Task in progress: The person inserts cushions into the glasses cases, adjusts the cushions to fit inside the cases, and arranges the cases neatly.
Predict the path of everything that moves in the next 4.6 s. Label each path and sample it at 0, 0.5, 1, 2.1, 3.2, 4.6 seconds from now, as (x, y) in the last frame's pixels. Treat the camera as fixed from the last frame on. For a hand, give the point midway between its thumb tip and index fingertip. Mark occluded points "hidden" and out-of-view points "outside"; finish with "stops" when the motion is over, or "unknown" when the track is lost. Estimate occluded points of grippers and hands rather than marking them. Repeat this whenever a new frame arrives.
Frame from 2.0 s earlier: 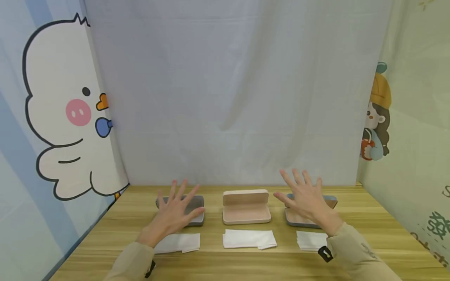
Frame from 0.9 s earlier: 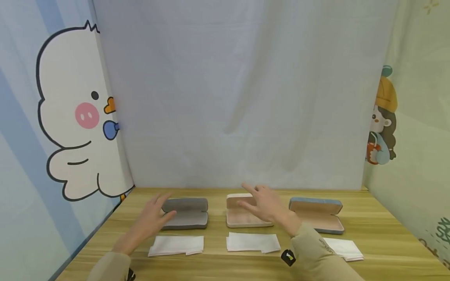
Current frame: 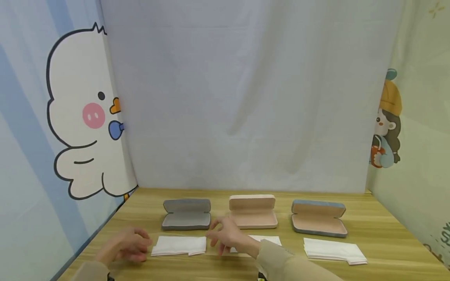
folded white tissue cushion: (179, 245) (179, 245) (181, 245) (184, 217) stops
left hand: (153, 236) (158, 240) (160, 242) (167, 213) (166, 217) (166, 214)
right hand: (207, 226) (202, 239) (200, 242) (201, 216) (204, 218) (202, 215)

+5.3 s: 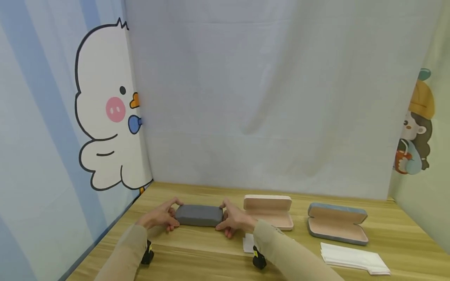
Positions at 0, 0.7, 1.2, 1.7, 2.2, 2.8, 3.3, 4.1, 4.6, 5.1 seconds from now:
folded white tissue cushion: (268, 244) (268, 244) (268, 244) (268, 244) (268, 244) (271, 244) (269, 220) stops
left hand: (182, 211) (186, 201) (217, 206) (239, 228) (245, 236) (248, 238) (246, 216) (246, 216) (243, 214) (243, 209)
right hand: (215, 213) (225, 199) (248, 201) (279, 226) (288, 241) (289, 241) (285, 217) (283, 215) (283, 217) (280, 213)

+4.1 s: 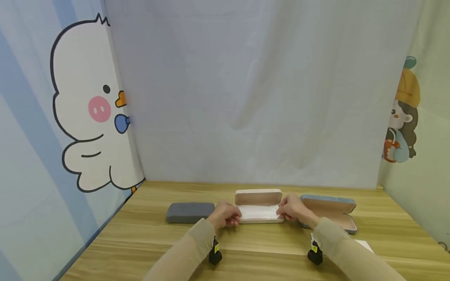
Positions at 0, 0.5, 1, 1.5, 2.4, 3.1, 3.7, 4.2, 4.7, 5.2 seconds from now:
left hand: (237, 211) (235, 209) (235, 205) (235, 207) (236, 208) (236, 207) (235, 208) (260, 211) (303, 239) (313, 241)
right hand: (273, 209) (274, 211) (270, 207) (271, 209) (271, 209) (270, 208) (272, 208) (300, 199) (346, 226) (359, 245)

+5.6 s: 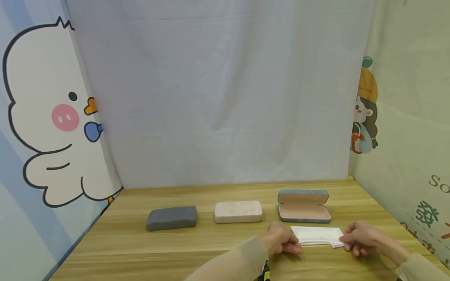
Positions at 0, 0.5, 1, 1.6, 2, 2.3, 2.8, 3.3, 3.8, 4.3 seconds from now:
folded white tissue cushion: (318, 236) (313, 230) (305, 206) (303, 212) (304, 213) (305, 214) (305, 214) (305, 214) (305, 214) hidden
left hand: (291, 236) (287, 228) (279, 203) (276, 212) (276, 210) (275, 205) (279, 207) stops
right hand: (331, 234) (327, 224) (316, 205) (314, 210) (318, 210) (318, 202) (318, 203) (317, 202) (317, 203) (317, 205)

